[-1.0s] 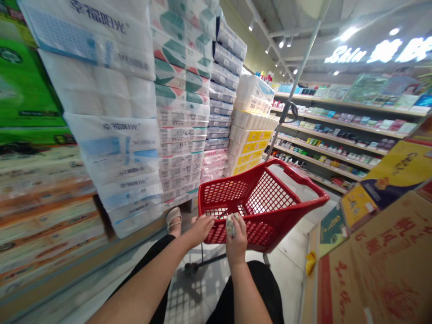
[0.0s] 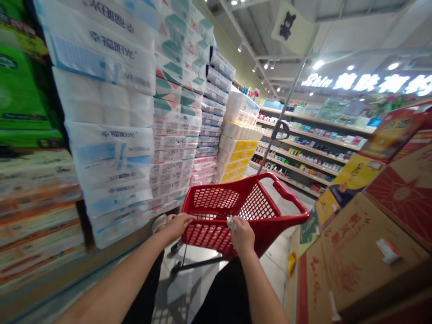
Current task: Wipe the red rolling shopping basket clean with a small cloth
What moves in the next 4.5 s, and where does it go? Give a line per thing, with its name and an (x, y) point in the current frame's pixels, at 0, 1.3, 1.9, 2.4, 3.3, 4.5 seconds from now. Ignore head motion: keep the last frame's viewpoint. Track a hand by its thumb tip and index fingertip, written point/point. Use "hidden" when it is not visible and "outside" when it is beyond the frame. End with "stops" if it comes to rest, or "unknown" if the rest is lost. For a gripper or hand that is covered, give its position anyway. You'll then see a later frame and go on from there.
red rolling shopping basket: (229, 217) (227, 202) (223, 193) (209, 202) (204, 209) (213, 212)
small pale cloth: (232, 223) (249, 215) (249, 199) (244, 194) (209, 201) (195, 197)
left hand: (191, 219)/(196, 219) (232, 221)/(242, 206) (233, 207)/(231, 212) (187, 199)/(186, 211) (190, 199)/(184, 209) (196, 198)/(197, 182)
right hand: (235, 228)/(231, 220) (256, 216)/(253, 214) (248, 203)/(245, 197) (242, 199)/(239, 194) (208, 206)/(209, 200) (192, 205)/(201, 175)

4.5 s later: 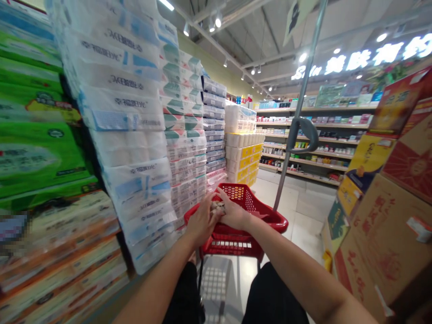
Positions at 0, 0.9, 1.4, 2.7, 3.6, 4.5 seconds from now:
left hand: (218, 209)/(216, 195) (217, 213)/(212, 222) (215, 215)/(210, 225) (214, 211)/(210, 220) (218, 212)/(214, 218) (216, 219)/(218, 213)
right hand: (216, 216)/(217, 188) (232, 207)/(233, 215) (231, 208)/(232, 214) (243, 212)/(243, 215) (250, 218)/(245, 210) (252, 213)/(248, 205)

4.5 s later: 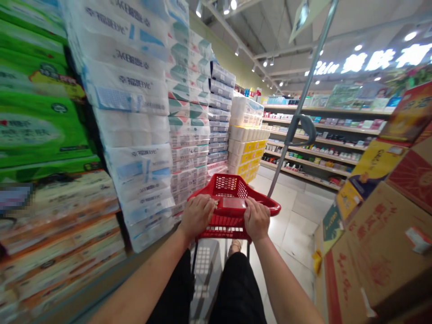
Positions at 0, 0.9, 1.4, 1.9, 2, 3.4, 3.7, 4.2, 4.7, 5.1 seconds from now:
small pale cloth: (214, 205) hidden hidden hidden hidden (237, 195) (232, 215) (262, 216) (257, 212) (249, 203)
left hand: (213, 209)/(215, 204) (217, 202)/(213, 206) (222, 203)/(219, 205) (229, 207)/(220, 213) (228, 210)/(221, 212) (216, 193)/(237, 183) (227, 204)/(227, 194) (229, 213)/(224, 200) (229, 212)/(224, 199) (228, 209)/(225, 198)
right hand: (249, 207)/(245, 199) (253, 209)/(250, 201) (255, 212)/(251, 203) (258, 214)/(253, 205) (258, 214)/(253, 205) (233, 199)/(240, 179) (231, 219)/(233, 199) (263, 217)/(261, 204) (260, 214)/(258, 203) (249, 199)/(247, 199)

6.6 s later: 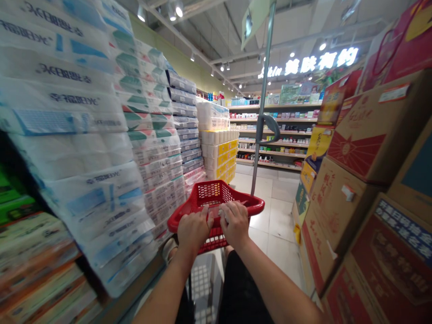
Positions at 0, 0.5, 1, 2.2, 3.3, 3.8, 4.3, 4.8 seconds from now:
small pale cloth: (222, 214) (220, 211) (221, 212) (215, 206) (215, 212) (216, 209) (218, 209) (219, 219)
left hand: (211, 214)/(207, 205) (212, 208)/(208, 201) (213, 208)/(208, 200) (211, 206)/(209, 199) (211, 207)/(209, 200) (216, 211)/(215, 196) (216, 218)/(222, 210) (221, 207)/(218, 205)
right hand: (224, 213)/(220, 207) (221, 209)/(218, 203) (222, 212)/(218, 204) (216, 204)/(215, 205) (217, 211)/(213, 204) (221, 198)/(226, 183) (235, 199)/(231, 196) (235, 200)/(231, 196)

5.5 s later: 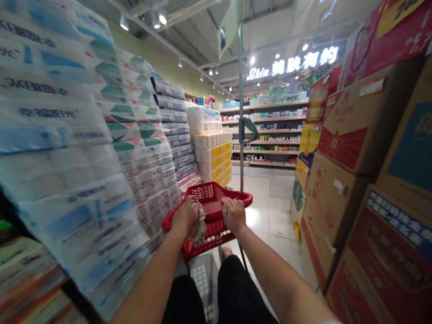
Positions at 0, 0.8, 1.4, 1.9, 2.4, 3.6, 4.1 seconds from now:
red rolling shopping basket: (208, 214) (212, 216) (214, 216) stops
small pale cloth: (199, 225) (210, 223) (211, 221) (204, 221) hidden (198, 228) (192, 234)
left hand: (198, 203)/(195, 199) (209, 211)/(208, 209) (208, 219)/(208, 209) (204, 217)/(201, 219) unknown
right hand: (225, 204)/(221, 200) (231, 205)/(228, 201) (234, 206)/(229, 201) stops

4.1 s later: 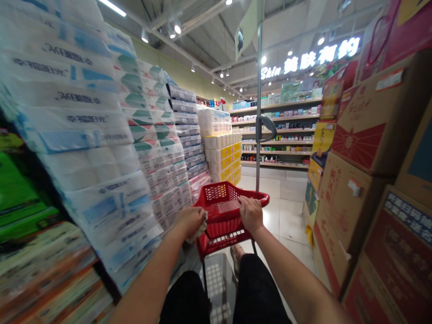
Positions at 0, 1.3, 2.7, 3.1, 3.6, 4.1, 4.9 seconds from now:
small pale cloth: (200, 226) (216, 217) (214, 220) (217, 216) hidden hidden hidden
left hand: (204, 209)/(201, 219) (215, 214)/(213, 214) (215, 210)/(212, 215) (216, 213)/(213, 214) (220, 218)/(219, 210) (223, 212)/(220, 204) (227, 211)/(226, 203)

